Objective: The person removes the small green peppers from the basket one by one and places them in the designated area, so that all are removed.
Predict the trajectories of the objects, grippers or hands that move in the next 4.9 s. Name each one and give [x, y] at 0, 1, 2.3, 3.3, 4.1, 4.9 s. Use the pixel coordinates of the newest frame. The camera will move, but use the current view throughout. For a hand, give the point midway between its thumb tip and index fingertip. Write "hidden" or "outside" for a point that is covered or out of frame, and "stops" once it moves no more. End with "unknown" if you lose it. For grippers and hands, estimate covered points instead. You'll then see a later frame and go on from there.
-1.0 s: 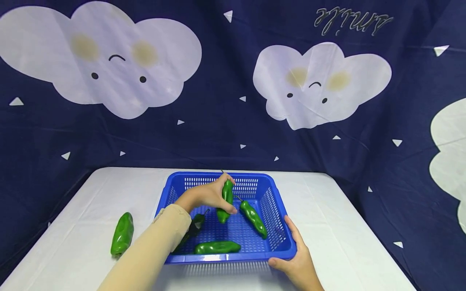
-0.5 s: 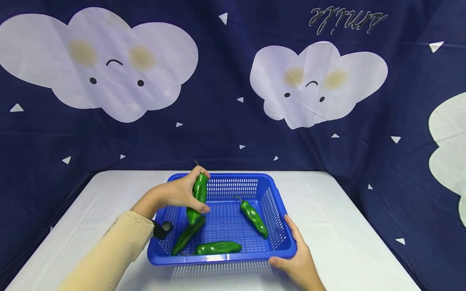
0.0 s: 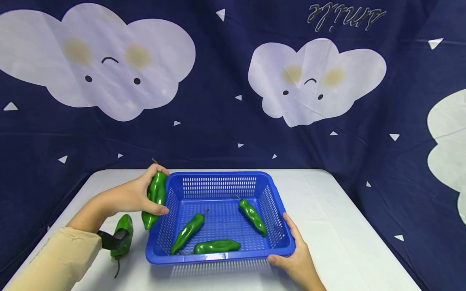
green pepper: [154, 200] [92, 228] hidden [104, 239] stops
left hand: [167, 192] [105, 221] unknown

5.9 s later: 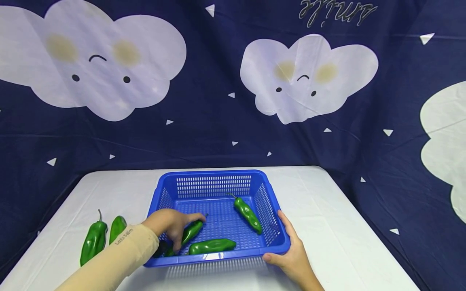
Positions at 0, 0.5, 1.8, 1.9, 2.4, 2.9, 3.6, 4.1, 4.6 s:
green pepper: [187, 235] [190, 235] [196, 227] [197, 228] [196, 226] [201, 222] stops
left hand: [191, 237] [196, 235] [204, 230] [204, 229] [206, 226] [210, 220] stops

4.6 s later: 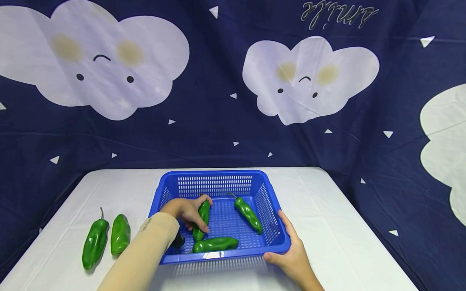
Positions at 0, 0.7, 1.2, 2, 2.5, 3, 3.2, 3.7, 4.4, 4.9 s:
green pepper: [202, 221] [202, 220] [201, 220] [202, 220] [201, 221] [205, 214] [205, 212] [199, 208] [168, 204] [139, 202]
left hand: [211, 219] [211, 220] [211, 220] [211, 220] [211, 219] [215, 212] [215, 210] [210, 205] [181, 199] [151, 194]

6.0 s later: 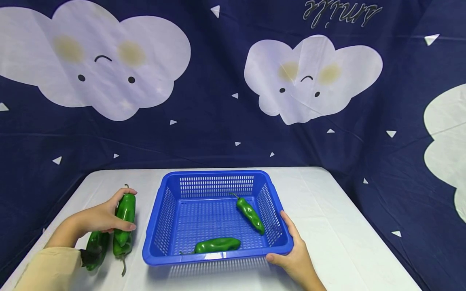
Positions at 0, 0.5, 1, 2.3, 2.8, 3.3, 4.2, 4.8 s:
green pepper: [125, 218] [139, 228] hidden [140, 229] stops
left hand: [135, 209] [149, 221] unknown

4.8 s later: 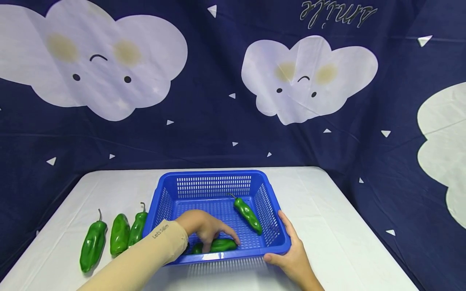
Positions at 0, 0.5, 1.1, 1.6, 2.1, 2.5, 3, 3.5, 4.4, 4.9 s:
green pepper: [216, 246] [215, 244] [212, 242] [210, 242] [210, 238] [212, 226] [214, 217] [213, 215] [211, 217] [210, 217]
left hand: [222, 251] [220, 249] [219, 245] [220, 245] [219, 241] [223, 225] [225, 215] [225, 211] [222, 214] [222, 215]

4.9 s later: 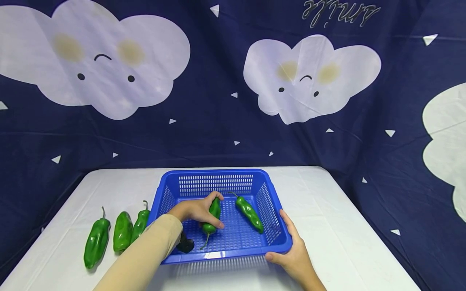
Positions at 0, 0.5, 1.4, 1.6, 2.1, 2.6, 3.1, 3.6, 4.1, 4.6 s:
green pepper: [212, 216] [212, 216] [212, 213] [215, 208] [207, 202] [160, 195] [129, 197] [133, 214] [139, 235] [139, 236]
left hand: [223, 214] [224, 214] [225, 210] [228, 205] [220, 198] [175, 188] [144, 188] [146, 205] [158, 214] [152, 198]

